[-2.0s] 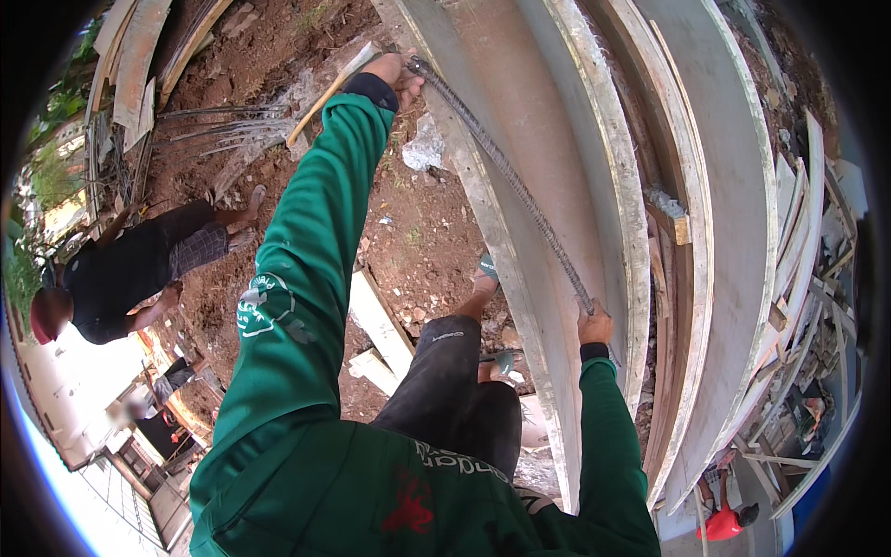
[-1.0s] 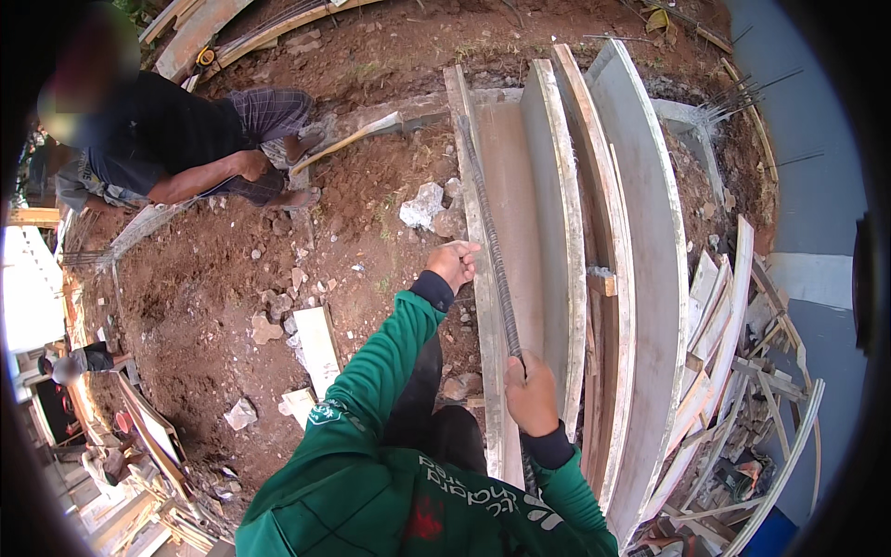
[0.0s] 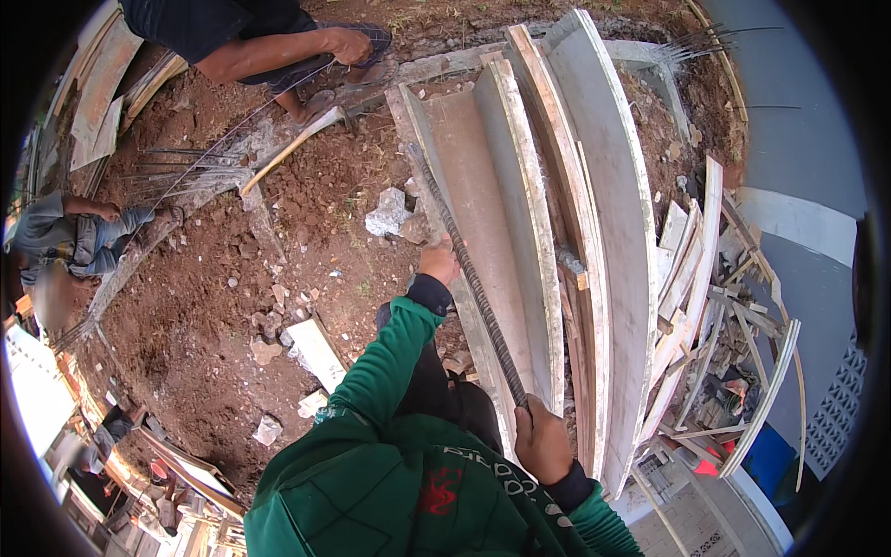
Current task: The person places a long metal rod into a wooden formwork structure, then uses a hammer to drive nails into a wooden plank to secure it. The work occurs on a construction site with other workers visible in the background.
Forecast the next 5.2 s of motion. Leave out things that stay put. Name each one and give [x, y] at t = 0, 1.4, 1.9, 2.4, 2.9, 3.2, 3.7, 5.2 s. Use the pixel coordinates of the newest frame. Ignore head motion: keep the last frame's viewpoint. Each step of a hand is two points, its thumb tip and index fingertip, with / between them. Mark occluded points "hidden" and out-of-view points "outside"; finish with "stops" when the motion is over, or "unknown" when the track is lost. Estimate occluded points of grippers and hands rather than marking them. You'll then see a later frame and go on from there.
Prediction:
ribbed steel crowbar: [487, 313] [471, 300] [455, 303] [464, 285] [467, 268] [460, 257] [465, 242] [458, 246]
left hand: [448, 234]/[460, 240] [437, 193]/[438, 218] [423, 188]/[424, 209] [433, 198]/[433, 219] [440, 200]/[435, 219] [391, 145]/[400, 159] [405, 139]/[405, 140] [405, 165]/[411, 160]
right hand: [518, 413]/[525, 398] [502, 401]/[513, 394] [485, 410]/[495, 388] [500, 399]/[507, 384] [507, 368]/[512, 364] [504, 347]/[512, 348] [505, 327]/[512, 326] [505, 360]/[513, 369]

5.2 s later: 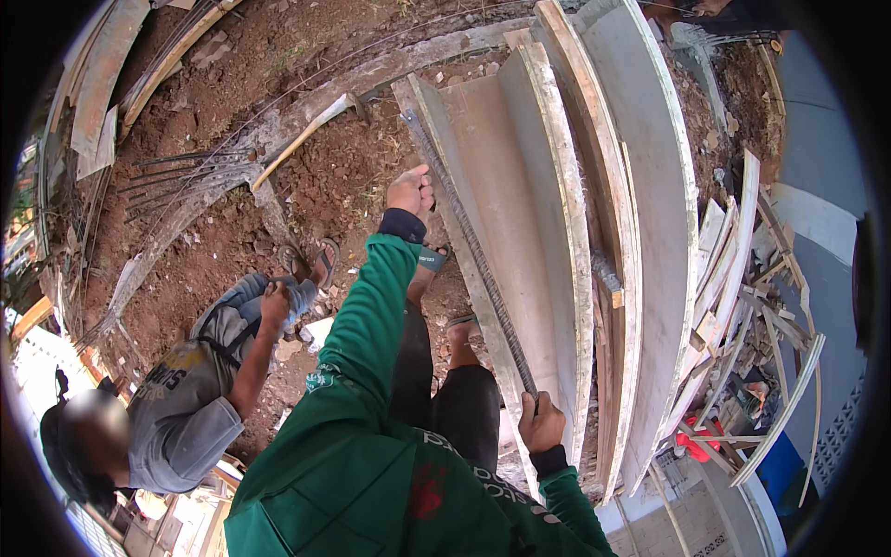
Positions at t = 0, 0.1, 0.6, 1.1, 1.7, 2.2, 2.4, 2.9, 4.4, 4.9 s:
ribbed steel crowbar: [479, 260] [478, 250] [479, 232] [472, 242] [464, 251] [473, 231] [474, 229] [473, 221] [553, 336] [520, 414]
left hand: [415, 166]/[422, 159] [396, 157]/[404, 151] [390, 111]/[392, 116] [382, 109]/[388, 107] [385, 107]/[379, 111] [384, 110]/[395, 108] [389, 108]/[399, 105] [395, 106]/[403, 108] [425, 386]/[434, 383] [458, 362]/[461, 367]
right hand: [527, 392]/[536, 399] [528, 383]/[537, 391] [531, 340]/[542, 344] [516, 333]/[528, 336] [503, 381]/[516, 391] [533, 332]/[536, 337] [532, 327]/[534, 329] [525, 302]/[525, 304] [549, 368]/[541, 378] [518, 463]/[516, 461]

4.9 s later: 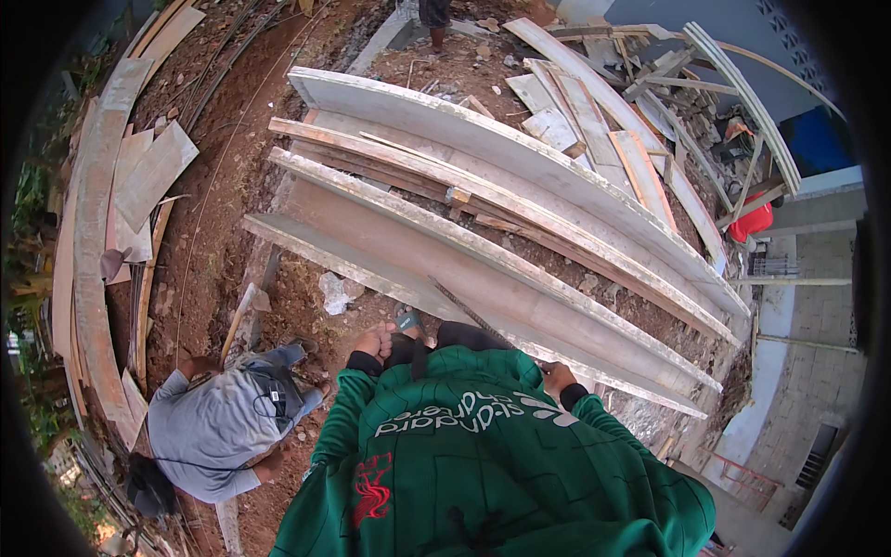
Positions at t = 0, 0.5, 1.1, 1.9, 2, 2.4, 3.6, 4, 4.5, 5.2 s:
ribbed steel crowbar: [490, 331] [521, 374] [546, 389] [627, 432] [624, 434] [627, 447] [609, 449] [621, 433] [643, 417] [650, 395]
left hand: [381, 324]/[391, 327] [406, 303]/[413, 310] [468, 312]/[469, 323] [596, 374]/[595, 381] [592, 374]/[592, 381] [594, 393]/[591, 413] [563, 359]/[556, 364] [592, 365]/[581, 371] [620, 370]/[611, 378] [632, 368]/[631, 370]
right hand: [533, 369]/[539, 373] [532, 429]/[533, 432] [558, 436]/[556, 435] [633, 466]/[630, 471] [630, 467]/[626, 471] [625, 500]/[616, 507] [597, 487]/[590, 487] [616, 469]/[610, 468] [645, 455]/[641, 455] [675, 431]/[671, 432]

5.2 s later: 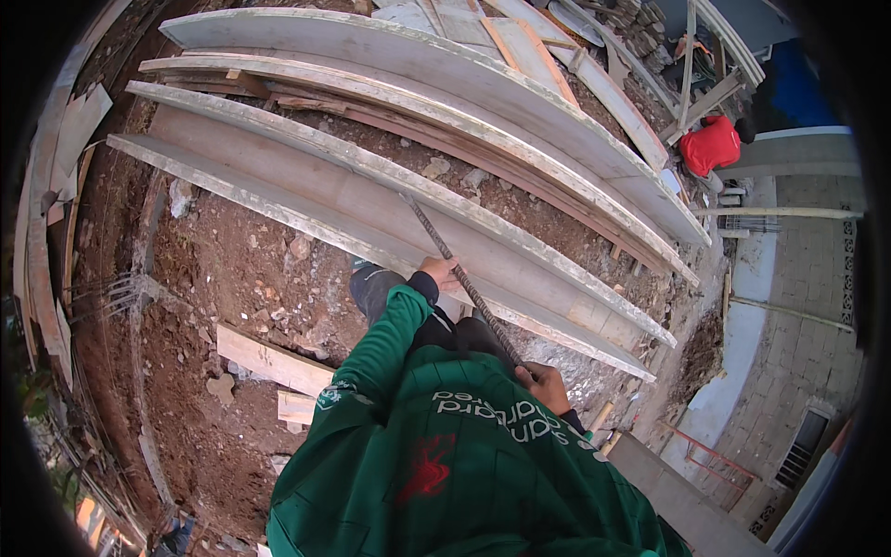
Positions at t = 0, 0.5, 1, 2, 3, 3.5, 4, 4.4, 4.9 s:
ribbed steel crowbar: [476, 299] [504, 284] [503, 271] [492, 256] [464, 242] [474, 249] [447, 211] [444, 215] [438, 230]
left hand: [455, 258]/[457, 263] [479, 251]/[481, 255] [457, 232]/[459, 234] [368, 177]/[378, 192] [377, 171]/[379, 175] [403, 217]/[408, 214] [400, 177]/[415, 185] [403, 179]/[414, 187] [371, 188]/[386, 199]
right hand: [519, 371]/[520, 374] [546, 337]/[549, 340] [544, 305]/[547, 307] [521, 284]/[532, 284] [514, 296]/[513, 286] [543, 306]/[555, 310] [512, 266]/[529, 264] [505, 266]/[526, 271] [509, 273]/[513, 268]

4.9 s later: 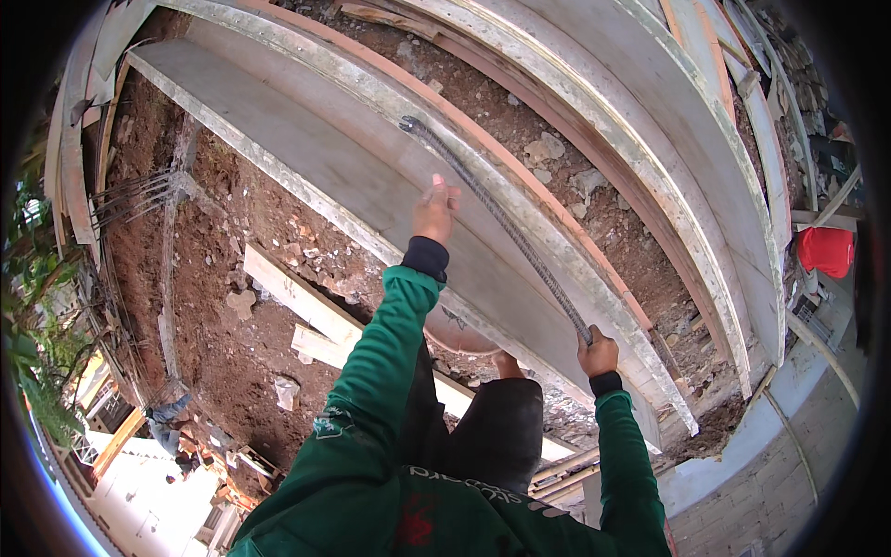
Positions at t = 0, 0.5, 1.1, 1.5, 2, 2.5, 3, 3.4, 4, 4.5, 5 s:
ribbed steel crowbar: [518, 240] [507, 233] [526, 242] [540, 244] [541, 238] [513, 273] [474, 236] [495, 196] [483, 201] [406, 146] [442, 151]
left hand: [437, 175]/[457, 192] [408, 110]/[415, 128] [436, 119]/[427, 135] [399, 137]/[409, 150] [451, 329]/[445, 327] [481, 182]/[501, 192] [435, 134]/[449, 151] [395, 135]/[415, 147] [310, 81]/[330, 92] [340, 103]/[368, 101] [331, 83]/[354, 91]
right hand: [580, 338]/[587, 334] [555, 340]/[558, 337] [580, 355]/[586, 356] [574, 349]/[578, 354] [575, 351]/[581, 363] [551, 417]/[571, 431] [519, 385]/[545, 403] [541, 296]/[548, 301] [541, 333]/[558, 353] [444, 323]/[493, 359] [500, 274]/[525, 289]

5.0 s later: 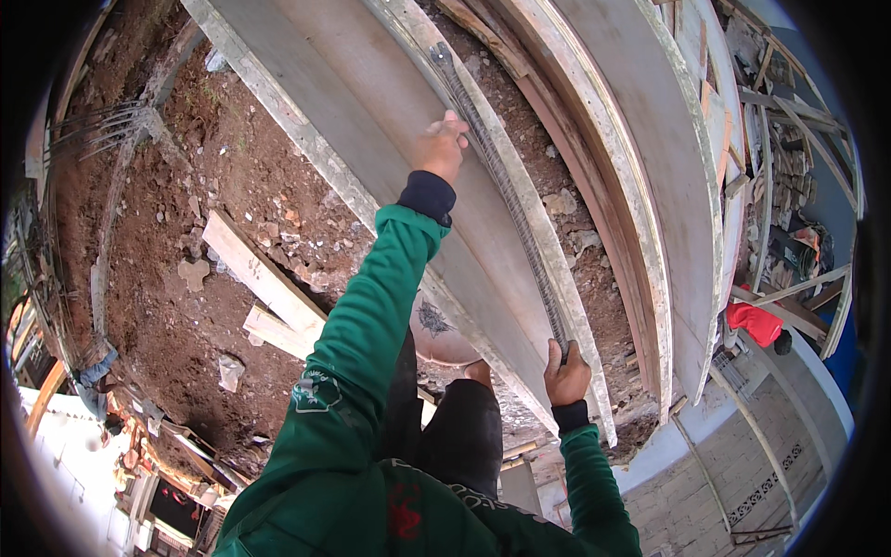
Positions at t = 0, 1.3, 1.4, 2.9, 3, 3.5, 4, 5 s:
ribbed steel crowbar: [518, 216] [483, 260] [487, 262] [484, 391] [471, 380] [487, 328] [519, 270] [509, 203]
left hand: [451, 110]/[467, 128] [387, 133]/[393, 145] [396, 173]/[402, 180] [451, 331]/[456, 327] [437, 322]/[444, 318] [281, 291]/[297, 290] [285, 291]/[298, 289] [373, 114]/[382, 123]
right hand: [552, 344]/[563, 355] [517, 354]/[526, 364] [521, 363]/[529, 374] [497, 471]/[497, 483] [486, 467]/[486, 477] [494, 411]/[499, 418] [529, 356]/[542, 356] [542, 318]/[558, 342]

